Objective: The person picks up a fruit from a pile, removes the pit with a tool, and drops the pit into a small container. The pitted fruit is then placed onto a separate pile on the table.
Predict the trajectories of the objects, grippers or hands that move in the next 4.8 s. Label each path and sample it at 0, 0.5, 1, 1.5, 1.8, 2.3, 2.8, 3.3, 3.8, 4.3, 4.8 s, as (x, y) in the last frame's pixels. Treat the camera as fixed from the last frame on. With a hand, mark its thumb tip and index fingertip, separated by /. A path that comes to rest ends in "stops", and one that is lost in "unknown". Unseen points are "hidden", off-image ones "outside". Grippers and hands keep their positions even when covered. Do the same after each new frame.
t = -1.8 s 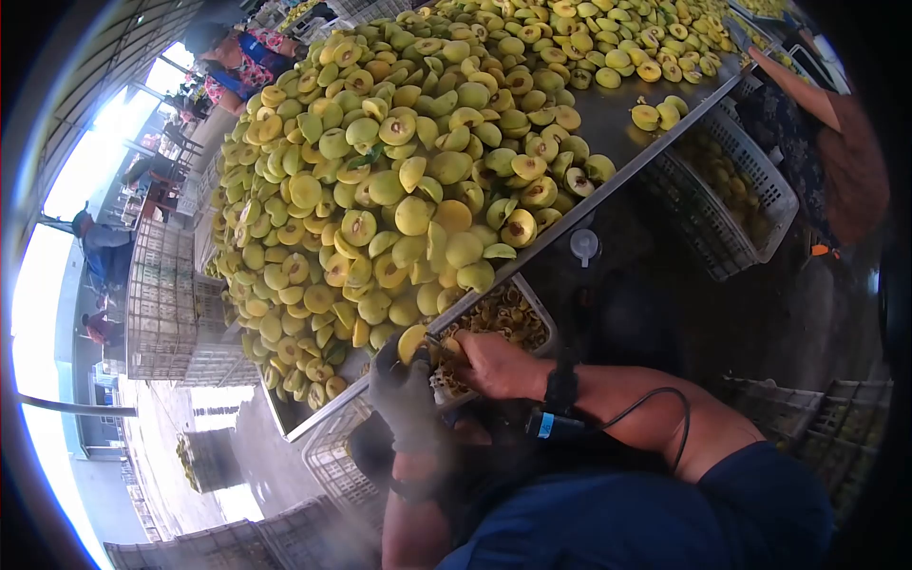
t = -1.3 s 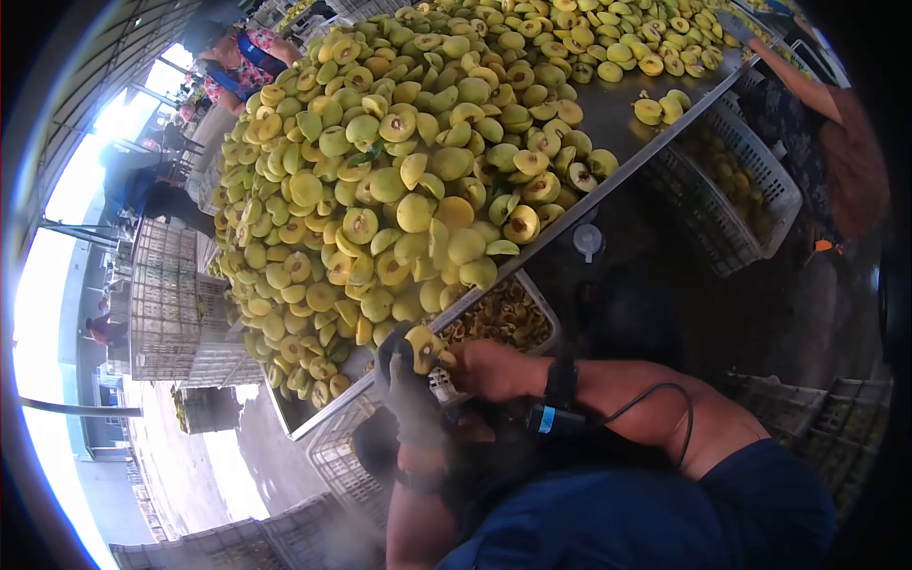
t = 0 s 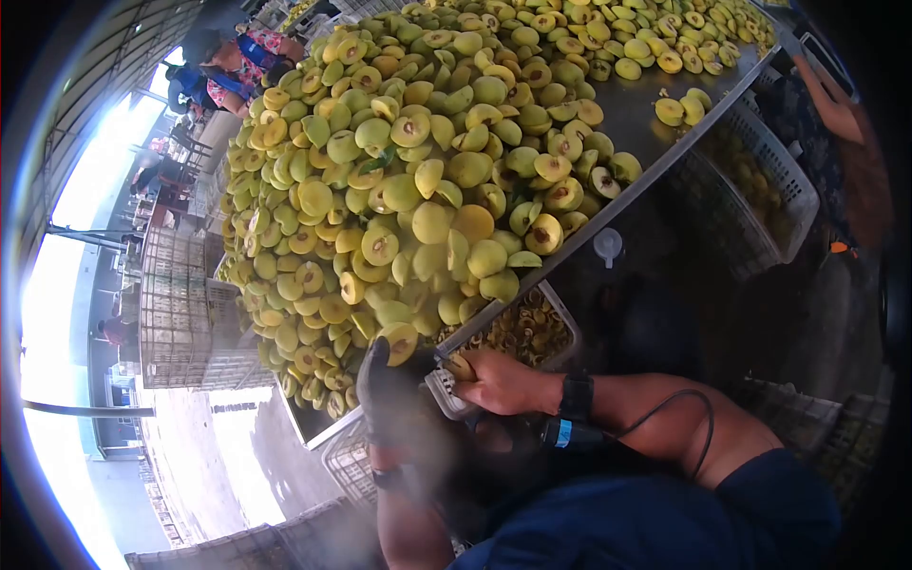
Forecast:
wooden-handled pitting tool: (457, 365) (463, 363) (465, 366) (465, 405) (463, 428) (478, 369) (462, 353) (463, 363) (471, 397) (477, 371) (461, 349)
yellow-green peach half: (396, 343) (432, 350) (441, 356) (447, 384) hidden hidden hidden hidden hidden hidden hidden
yellow-green peach half: hidden hidden hidden hidden hidden (370, 278) (414, 334) (445, 352) (419, 376) hidden hidden
left hand: (408, 346)/(401, 336) (447, 368)/(435, 352) (435, 367)/(442, 358) (417, 368)/(440, 362) (383, 404)/(384, 397) (409, 301)/(389, 276) (401, 344)/(395, 320) (429, 351)/(436, 335) (404, 364)/(411, 353) (419, 319)/(394, 295) (418, 349)/(418, 317)
right hand: (457, 388)/(449, 380) (465, 394)/(455, 381) (467, 396)/(459, 385) (470, 434)/(486, 438) (471, 456)/(490, 456) (479, 395)/(486, 402) (464, 376)/(458, 360) (469, 394)/(455, 384) (477, 424)/(493, 428) (477, 395)/(477, 399) (468, 372)/(473, 357)

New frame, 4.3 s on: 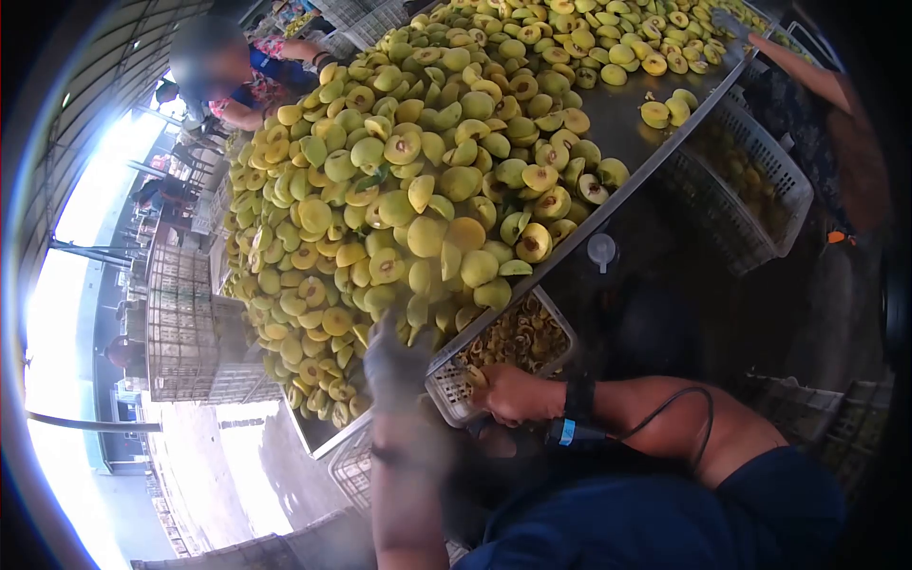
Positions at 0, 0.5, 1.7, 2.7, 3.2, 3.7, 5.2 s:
wooden-handled pitting tool: (473, 376) (456, 355) (457, 383) (465, 398) (472, 416) (476, 367) (457, 371)
yellow-green peach half: hidden (428, 341) (440, 376) (448, 380) (354, 434) hidden hidden
left hand: (416, 329)/(391, 306) (414, 356)/(414, 326) (409, 370)/(422, 355) (425, 368)/(435, 356) (326, 426)/(335, 416) (417, 319)/(400, 306) (434, 379)/(416, 361)
right hand: (473, 399)/(473, 404) (463, 377)/(468, 363) (461, 414)/(448, 395) (477, 433)/(480, 429) (476, 446)/(493, 447) (480, 394)/(496, 401) (460, 396)/(449, 383)

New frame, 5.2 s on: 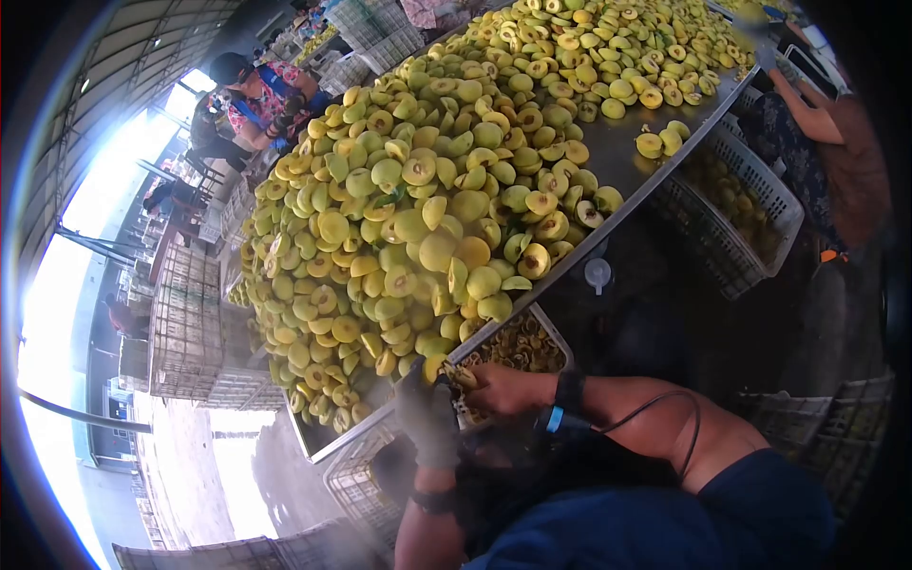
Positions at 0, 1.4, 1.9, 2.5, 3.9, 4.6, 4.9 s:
wooden-handled pitting tool: (460, 375) (462, 384) (464, 417) (470, 385) (459, 370) (458, 378) (463, 403)
yellow-green peach half: (435, 368) (443, 374) (416, 397) hidden hidden hidden hidden
yellow-green peach half: hidden hidden hidden hidden (438, 366) (441, 374) (447, 387)
left hand: (438, 381)/(423, 363) (441, 384)/(427, 368) (383, 389)/(396, 384) (393, 328)/(385, 335) (440, 378)/(426, 357) (426, 373)/(428, 361) (434, 376)/(442, 370)
right hand: (462, 397)/(451, 385) (463, 409)/(456, 399) (472, 443)/(479, 448) (467, 401)/(466, 407) (471, 391)/(469, 377) (459, 406)/(455, 396) (468, 432)/(475, 435)

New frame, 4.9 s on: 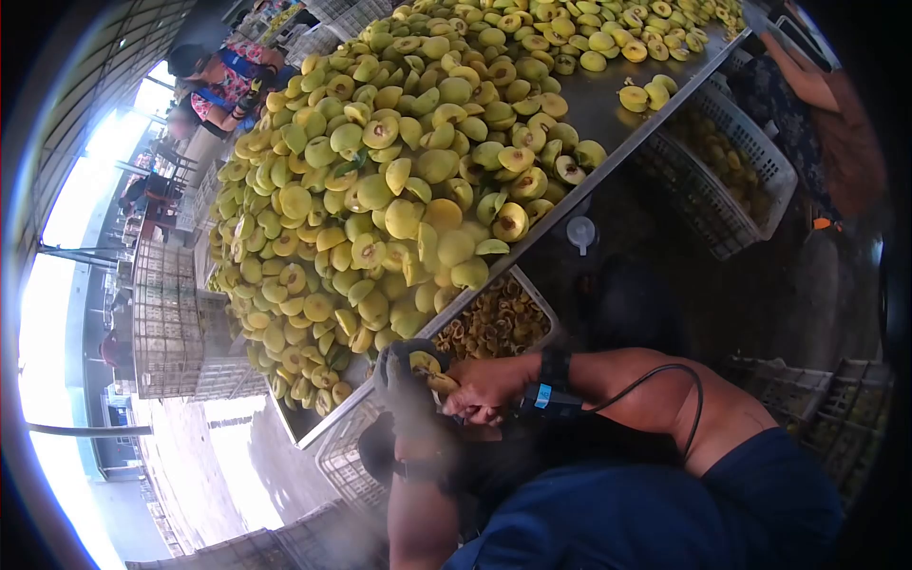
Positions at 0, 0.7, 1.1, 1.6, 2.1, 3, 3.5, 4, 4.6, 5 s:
wooden-handled pitting tool: (440, 382) (441, 392) (450, 401) (458, 353) (441, 354) (431, 349) (437, 379) (448, 396) (468, 364) (454, 362)
yellow-green peach half: (423, 365) (426, 372) (379, 392) hidden hidden hidden hidden hidden hidden hidden
yellow-green peach half: hidden hidden hidden hidden (367, 306) (415, 334) (421, 356) (430, 378) (339, 444) hidden
left hand: (407, 353)/(417, 347) (404, 353)/(415, 350) (360, 384)/(354, 379) (299, 413)/(293, 413) (359, 319)/(349, 301) (407, 345)/(402, 317) (411, 352)/(412, 339) (408, 370)/(419, 363) (319, 428)/(327, 428) (404, 298)/(389, 284)
right hand: (448, 413)/(456, 416) (448, 413)/(447, 416) (455, 417)/(464, 422) (456, 373)/(458, 376) (446, 370)/(445, 363) (436, 372)/(431, 366) (441, 405)/(457, 409) (449, 415)/(463, 418) (474, 384)/(484, 379) (458, 380)/(455, 370)

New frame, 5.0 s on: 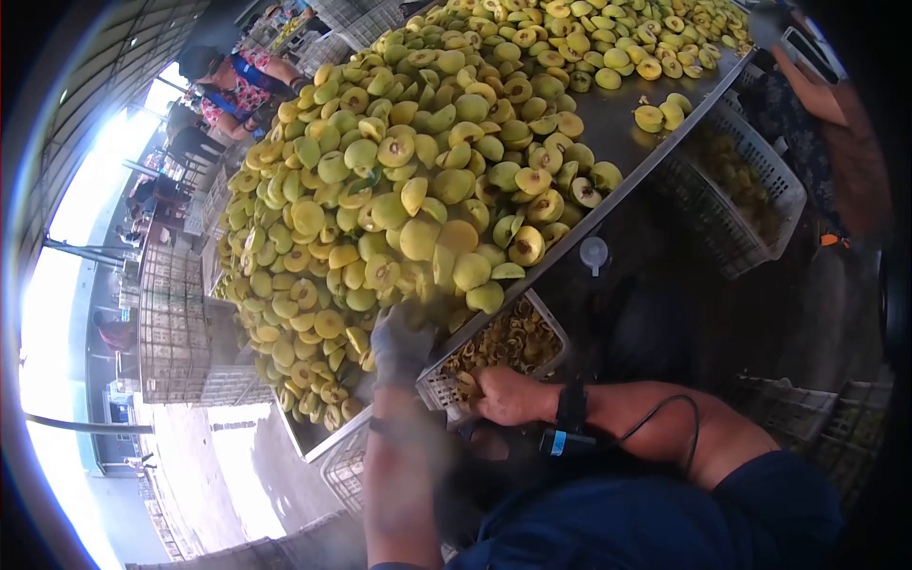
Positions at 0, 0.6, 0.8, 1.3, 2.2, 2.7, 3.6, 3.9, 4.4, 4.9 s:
wooden-handled pitting tool: (467, 385) (453, 368) (458, 357) (462, 362) (456, 390) (454, 413) (463, 365) (458, 338) (457, 377) (454, 388)
yellow-green peach half: hidden (423, 367) (426, 371) (435, 366) (439, 374) (438, 387) hidden hidden hidden hidden
yellow-green peach half: hidden hidden hidden hidden hidden hidden hidden (432, 357) (431, 368) (433, 380)
left hand: (418, 319)/(403, 304) (424, 357)/(404, 337) (397, 355)/(412, 350) (397, 353)/(420, 346) (415, 359)/(424, 365) (412, 373)/(432, 368) (420, 352)/(407, 343) (437, 382)/(416, 358) (429, 380)/(412, 364) (427, 370)/(419, 362)
right hand: (471, 403)/(468, 392) (458, 390)/(458, 373) (457, 380)/(456, 362) (459, 387)/(460, 367) (460, 414)/(451, 407) (464, 440)/(475, 444) (462, 380)/(463, 384) (453, 355)/(449, 361) (464, 401)/(465, 385) (462, 408)/(459, 399)

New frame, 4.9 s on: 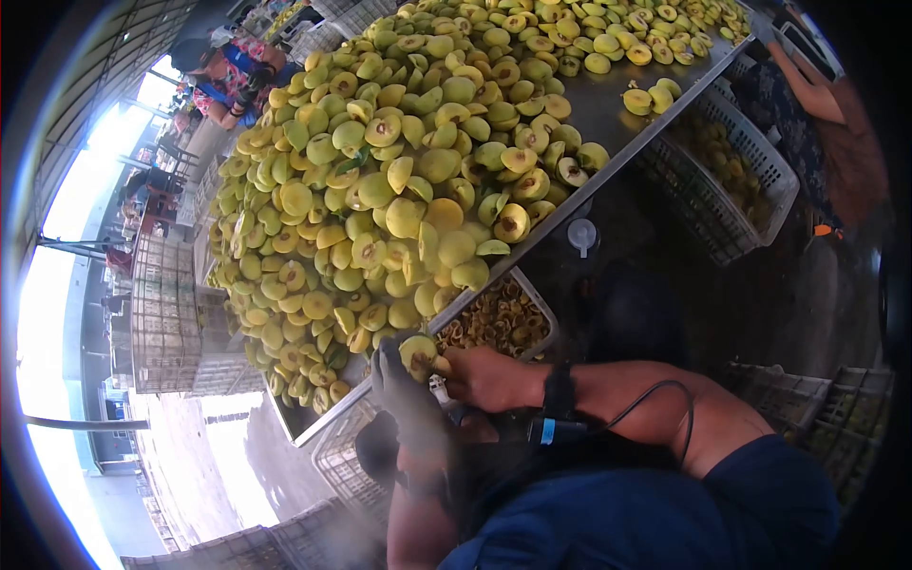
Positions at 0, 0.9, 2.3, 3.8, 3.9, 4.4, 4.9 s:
wooden-handled pitting tool: (439, 365) (466, 366) (447, 356) (444, 374) (444, 385) (450, 404) (455, 373)
yellow-green peach half: hidden hidden (409, 352) (421, 362) (429, 364) (381, 375) hidden
left hand: (412, 346)/(403, 339) (299, 426)/(307, 426) (415, 361)/(399, 339) (401, 362)/(410, 342) (403, 357)/(419, 339) (349, 359)/(382, 350) (313, 411)/(309, 404)
right hand: (446, 385)/(443, 376) (469, 391)/(479, 388) (453, 376)/(458, 359) (450, 404)/(448, 406) (453, 412)/(457, 417) (457, 429)/(479, 429) (459, 391)/(466, 387)

